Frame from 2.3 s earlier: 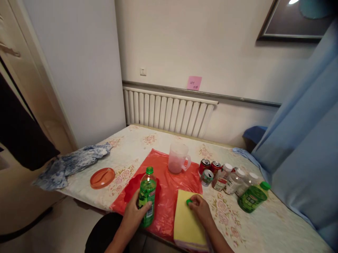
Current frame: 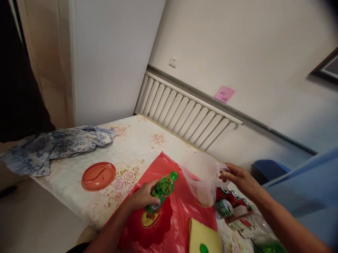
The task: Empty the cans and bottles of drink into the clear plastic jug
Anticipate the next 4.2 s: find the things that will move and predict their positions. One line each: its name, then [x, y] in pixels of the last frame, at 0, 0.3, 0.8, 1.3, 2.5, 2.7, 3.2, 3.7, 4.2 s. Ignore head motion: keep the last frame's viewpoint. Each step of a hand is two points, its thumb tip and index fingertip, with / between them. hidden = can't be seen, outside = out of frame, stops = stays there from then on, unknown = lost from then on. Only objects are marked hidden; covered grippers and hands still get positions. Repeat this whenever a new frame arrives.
right hand: [220, 173]/[220, 177] [223, 174]/[226, 179] [219, 172]/[220, 176] [217, 170]/[219, 175] [216, 168]/[219, 172] [216, 168]/[219, 172] [216, 167]/[218, 171] stops

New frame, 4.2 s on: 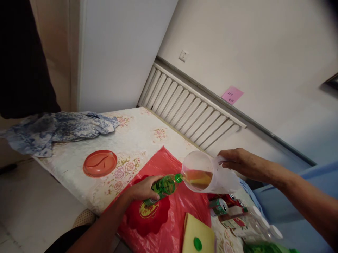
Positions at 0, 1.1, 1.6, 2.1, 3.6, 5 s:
clear plastic jug: [209, 174] [209, 173] [208, 172] [208, 172] [207, 171] [206, 182]
right hand: [220, 165]/[222, 169] [220, 163]/[222, 169] [219, 163]/[222, 168] [220, 163]/[222, 168] [218, 163]/[223, 167] [223, 176]/[223, 178]

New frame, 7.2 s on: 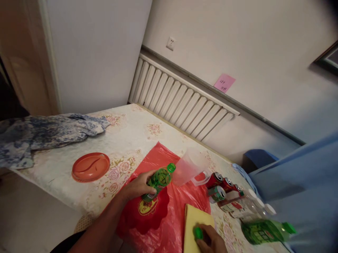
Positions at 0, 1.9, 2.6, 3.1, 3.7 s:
green plastic tea bottle: [159, 181] [160, 184] [160, 183] [162, 182] [205, 210]
green bottle cap: hidden [172, 171] [174, 170] [180, 169] [241, 201]
left hand: [155, 193]/[163, 173] [154, 195]/[164, 178] [155, 194]/[164, 176] [159, 195]/[164, 172] [202, 224]/[203, 195]

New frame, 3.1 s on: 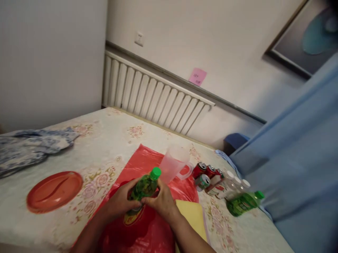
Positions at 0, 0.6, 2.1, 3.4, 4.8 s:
green plastic tea bottle: [144, 188] [195, 207] [240, 200] [234, 197] [234, 199]
green bottle cap: [156, 173] [204, 188] [245, 188] [242, 187] [243, 187]
left hand: [142, 203]/[147, 177] [187, 221]/[187, 191] [192, 223]/[194, 213] [193, 224]/[195, 214] [190, 226]/[193, 215]
right hand: [143, 201]/[147, 182] [191, 221]/[192, 200] [236, 199]/[241, 194] [228, 209]/[229, 205] [234, 239]/[228, 232]

